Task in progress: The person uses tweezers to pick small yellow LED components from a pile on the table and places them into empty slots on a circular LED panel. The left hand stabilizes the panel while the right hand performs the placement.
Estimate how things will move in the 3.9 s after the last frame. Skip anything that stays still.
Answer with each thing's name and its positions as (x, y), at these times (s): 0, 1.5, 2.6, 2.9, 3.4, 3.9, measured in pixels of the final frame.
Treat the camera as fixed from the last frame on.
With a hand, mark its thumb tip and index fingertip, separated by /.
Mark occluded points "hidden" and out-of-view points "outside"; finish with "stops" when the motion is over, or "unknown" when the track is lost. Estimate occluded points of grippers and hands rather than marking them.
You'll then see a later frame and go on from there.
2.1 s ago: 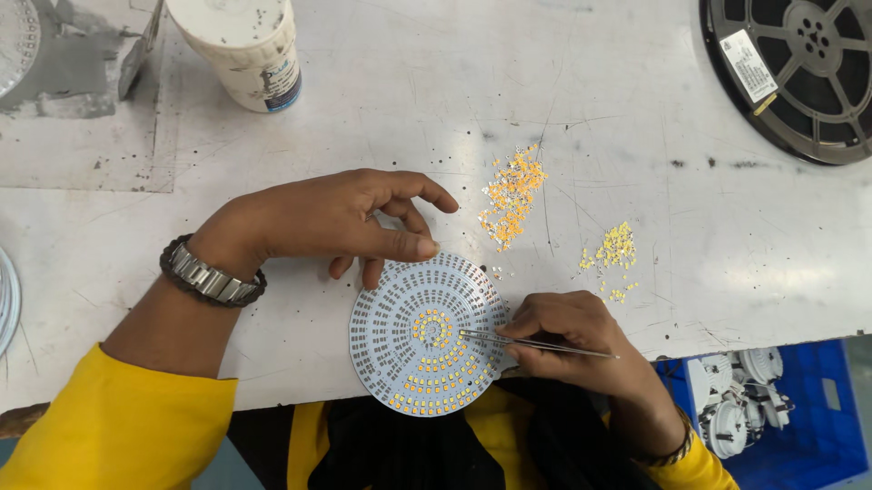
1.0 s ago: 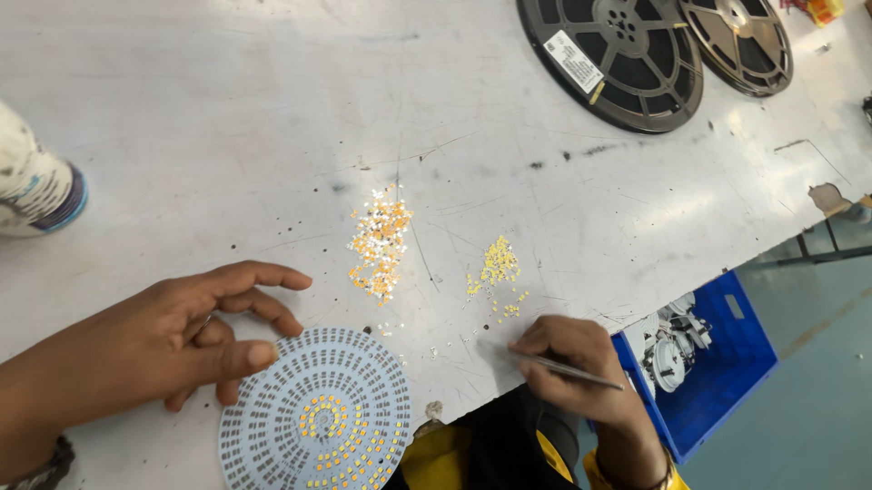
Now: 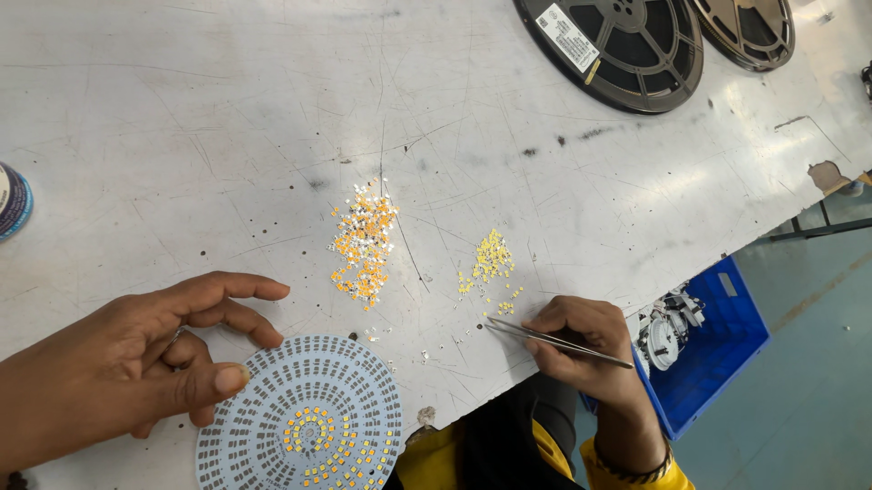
round white LED panel: (301, 426) (306, 433) (283, 406) (289, 388) stops
metal tweezers: (560, 342) (469, 373) (492, 373) (521, 350) (527, 357) (566, 326)
left hand: (261, 361)/(266, 298) (313, 339)/(341, 263) (234, 284)/(278, 222) (200, 272)/(254, 209) (213, 273)/(249, 228) (241, 279)/(259, 233)
right hand: (530, 341)/(535, 331) (439, 389)/(439, 371) (518, 362)/(493, 368) (528, 347)/(505, 350) (520, 360)/(508, 358) (541, 313)/(539, 297)

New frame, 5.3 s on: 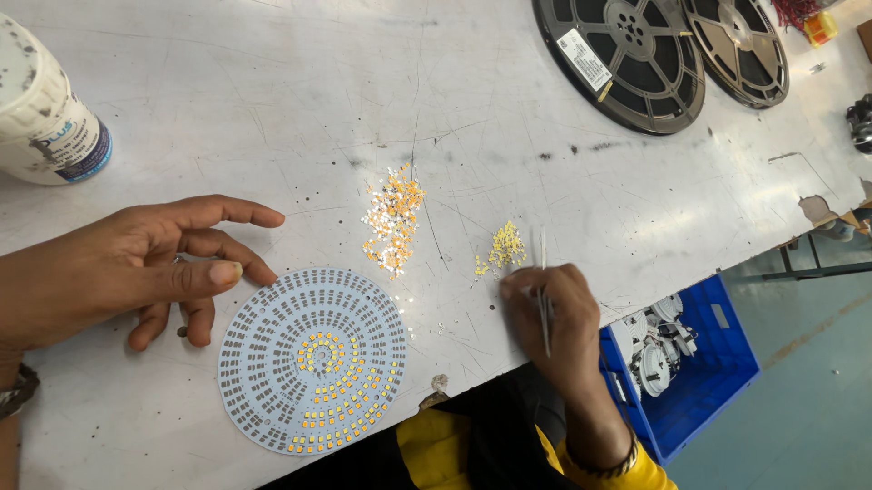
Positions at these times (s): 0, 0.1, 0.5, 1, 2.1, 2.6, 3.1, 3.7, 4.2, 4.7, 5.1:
metal tweezers: (545, 294) (561, 283) (500, 317) (496, 302) (482, 309) (485, 287) (500, 270) (493, 266) (472, 272) (472, 273) (478, 262)
left hand: (259, 259)/(267, 223) (263, 258)/(268, 220) (267, 258)/(279, 218) (274, 252)/(288, 213) (284, 249)/(296, 210) (280, 246)/(305, 202) (284, 248)/(305, 203) (284, 246)/(308, 201) (291, 242)/(302, 201) (282, 244)/(306, 201) (290, 239)/(307, 198)
right hand: (513, 289)/(515, 284) (527, 279)/(529, 269) (464, 327)/(472, 314) (475, 305)/(474, 303) (449, 320)/(460, 314) (457, 298)/(461, 294) (474, 278)/(474, 274) (466, 275)/(471, 272) (461, 275)/(459, 276) (451, 288)/(457, 285) (468, 269)/(466, 268)

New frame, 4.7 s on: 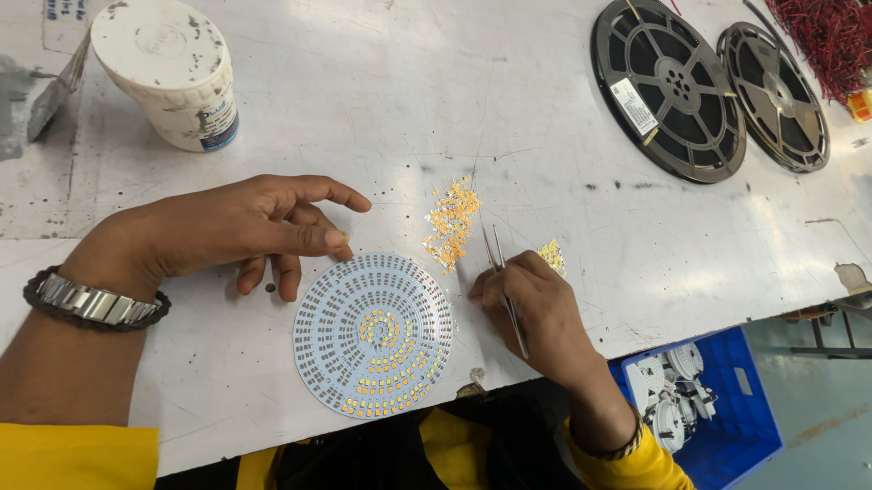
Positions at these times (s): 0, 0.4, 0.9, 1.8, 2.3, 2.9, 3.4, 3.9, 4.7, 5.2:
metal tweezers: (507, 291) (513, 282) (524, 316) (513, 320) (497, 319) (511, 301) (493, 322) (480, 330) (513, 299) (514, 291)
left hand: (346, 237)/(364, 204) (353, 233)/(365, 202) (358, 229)/(364, 200) (332, 227)/(358, 200) (291, 179)/(307, 154) (326, 193)/(342, 170) (332, 196)/(344, 171) (324, 195)/(338, 168) (330, 195)/(343, 170) (330, 196)/(345, 173)
right hand: (483, 303)/(492, 300) (501, 288)/(501, 286) (511, 318)/(506, 312) (487, 329)/(503, 325) (464, 323)/(480, 320) (494, 318)/(501, 312) (493, 328)/(488, 323) (482, 342)/(480, 334) (479, 317)/(503, 310) (487, 305)/(499, 301)

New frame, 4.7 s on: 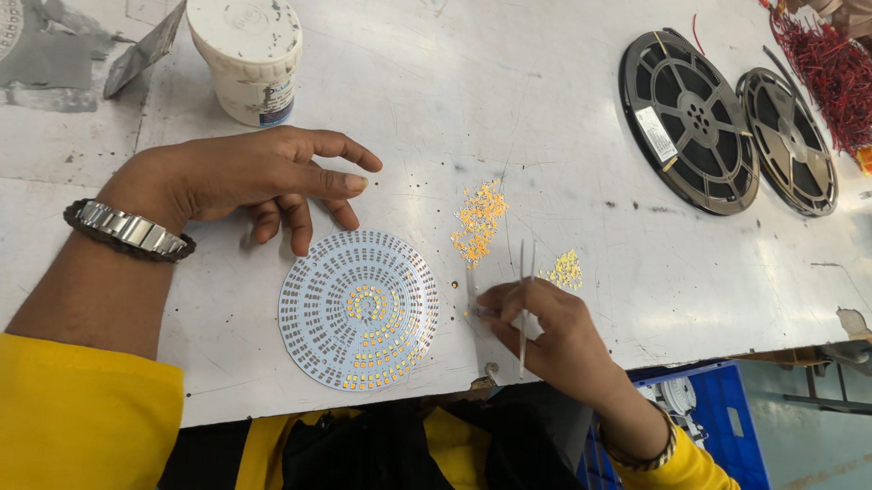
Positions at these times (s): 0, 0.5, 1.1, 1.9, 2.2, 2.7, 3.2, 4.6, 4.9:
metal tweezers: (525, 308) (526, 300) (514, 292) (502, 295) (522, 278) (494, 279) (484, 288) (507, 321) (522, 290)
right hand: (489, 323)/(515, 318) (498, 312)/(510, 309) (492, 310)/(506, 302) (493, 301)/(497, 300) (496, 288)/(511, 283) (488, 287)/(488, 283) (478, 294)/(482, 295) (495, 324)/(505, 327) (498, 296)/(513, 294)

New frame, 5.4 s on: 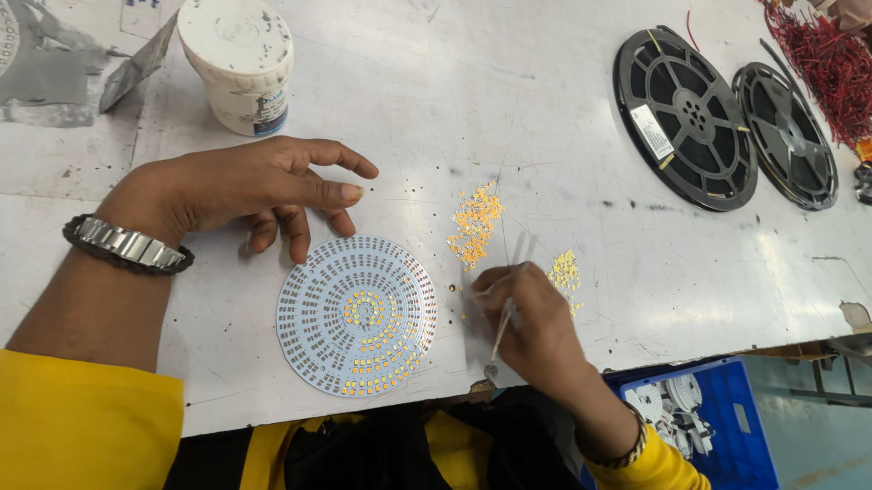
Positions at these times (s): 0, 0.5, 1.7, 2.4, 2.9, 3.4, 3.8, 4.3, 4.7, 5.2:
metal tweezers: (508, 302) (532, 178) (542, 402) (525, 417) (520, 400) (521, 402) (520, 397) (483, 429) (473, 437) (504, 391)
left hand: (370, 192)/(370, 173) (353, 201)/(367, 183) (325, 198)/(331, 188) (331, 206)/(360, 193) (327, 216)/(356, 204) (327, 216)/(356, 203) (329, 215)/(358, 201) (332, 212)/(363, 199) (330, 216)/(357, 201) (341, 221)/(356, 203)
right hand: (489, 305)/(500, 299) (532, 193)/(519, 180) (509, 401)/(507, 379) (492, 399)/(502, 389) (488, 388)/(499, 372) (489, 389)/(498, 373) (487, 387)/(496, 368) (448, 419)/(459, 403) (436, 424)/(450, 410) (471, 379)/(484, 365)

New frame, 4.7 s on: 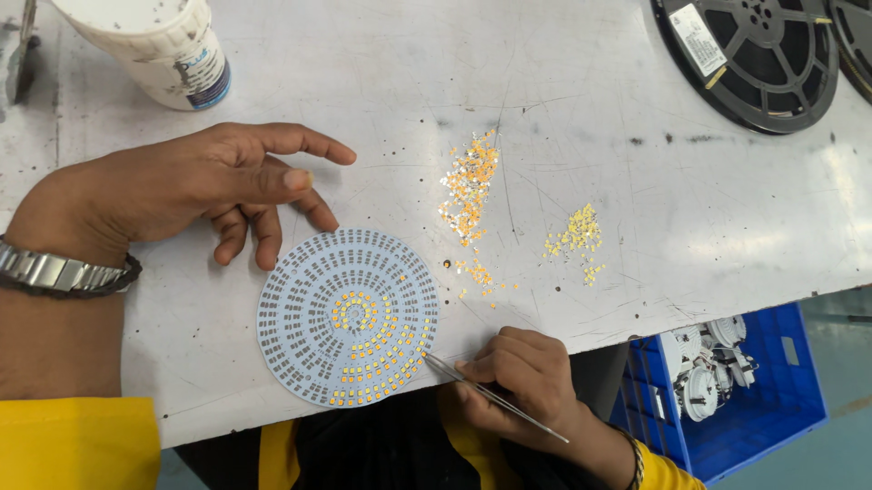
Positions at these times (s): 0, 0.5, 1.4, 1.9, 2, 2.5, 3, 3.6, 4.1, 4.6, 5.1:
metal tweezers: (496, 397) (529, 349) (526, 343) (516, 375) (512, 378) (546, 330) (536, 305) (538, 301) (542, 333) (534, 339) (531, 314)
left hand: (315, 181)/(351, 158) (329, 185)/(351, 161) (324, 185)/(352, 158) (323, 184)/(355, 159) (325, 183)/(356, 158) (334, 184)/(355, 160) stops
right hand: (458, 386)/(471, 372) (493, 338)/(506, 323) (492, 331)/(502, 313) (477, 371)/(489, 357) (477, 374)/(487, 360) (509, 319)/(516, 312) (501, 293)/(506, 285) (504, 289)/(508, 279) (505, 322)/(513, 311) (503, 326)/(515, 315) (496, 302)/(504, 291)

